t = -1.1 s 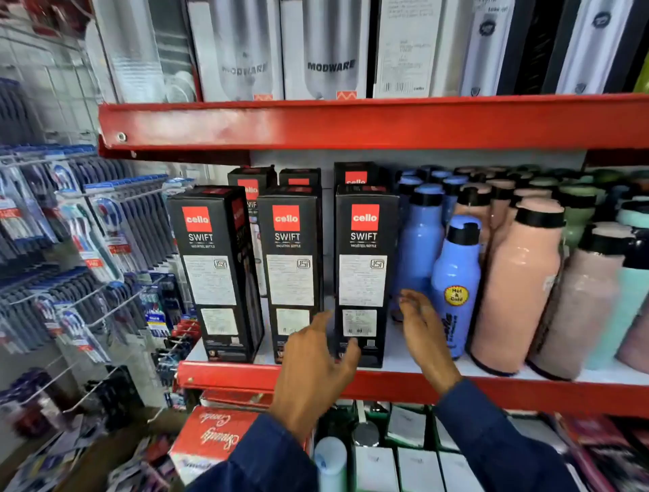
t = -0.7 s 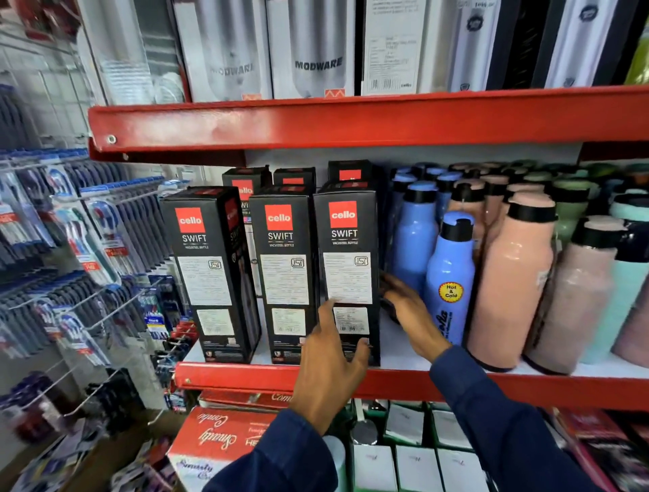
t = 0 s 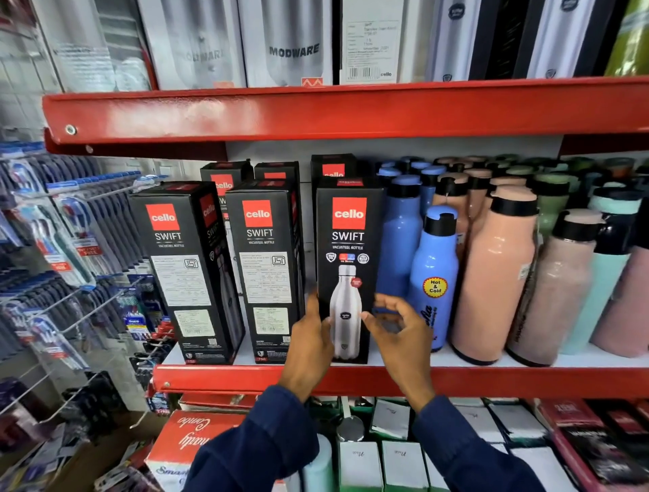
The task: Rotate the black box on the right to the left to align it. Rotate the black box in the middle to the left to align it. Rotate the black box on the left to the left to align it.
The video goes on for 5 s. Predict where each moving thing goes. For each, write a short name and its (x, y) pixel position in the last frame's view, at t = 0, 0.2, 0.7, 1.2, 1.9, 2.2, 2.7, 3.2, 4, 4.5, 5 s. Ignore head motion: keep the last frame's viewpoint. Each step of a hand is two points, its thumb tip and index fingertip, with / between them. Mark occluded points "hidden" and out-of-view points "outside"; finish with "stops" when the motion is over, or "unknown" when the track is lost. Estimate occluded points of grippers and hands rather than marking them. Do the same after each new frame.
black Cello Swift bottle box: (267, 274) (267, 274) (267, 274) (267, 274) (237, 262) (270, 261) (271, 270) stops
black Cello Swift bottle box: (190, 274) (190, 274) (190, 274) (190, 274) (190, 274) (190, 274) (190, 274) (190, 274) (175, 260) (204, 271) (206, 270)
left hand: (323, 319)/(318, 284) (327, 324)/(322, 303) (323, 335)/(318, 307) (268, 316)/(232, 283) (263, 324)/(223, 278) (249, 317)/(233, 266) (257, 311)/(248, 276) (233, 343)/(235, 316) (166, 311)/(150, 266) (181, 315)/(187, 282) (191, 343)/(192, 331)
right hand: (363, 316)/(373, 298) (364, 315)/(372, 297) (379, 317)/(387, 299) (298, 326)/(305, 292) (306, 309)/(299, 286) (288, 319)/(299, 286) (290, 323)/(300, 296) (293, 334)/(297, 309) (204, 308)/(217, 278) (212, 318)/(223, 296) (219, 345)/(228, 323)

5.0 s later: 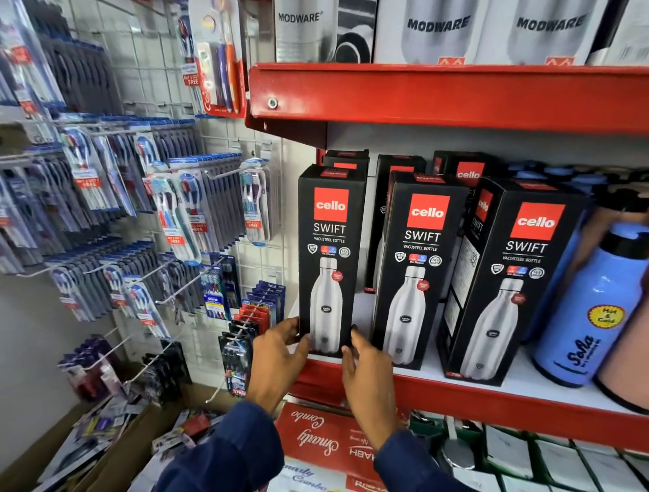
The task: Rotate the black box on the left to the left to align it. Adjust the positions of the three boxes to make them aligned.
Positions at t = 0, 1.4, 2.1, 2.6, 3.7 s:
left hand: (308, 336)/(308, 323) (389, 362)/(365, 322) (386, 365)/(368, 329) (385, 362)/(377, 333) (466, 377)/(444, 340)
right hand: (343, 344)/(348, 321) (419, 367)/(433, 343) (429, 371)/(431, 346) (452, 378)/(446, 359) (521, 383)/(510, 353)

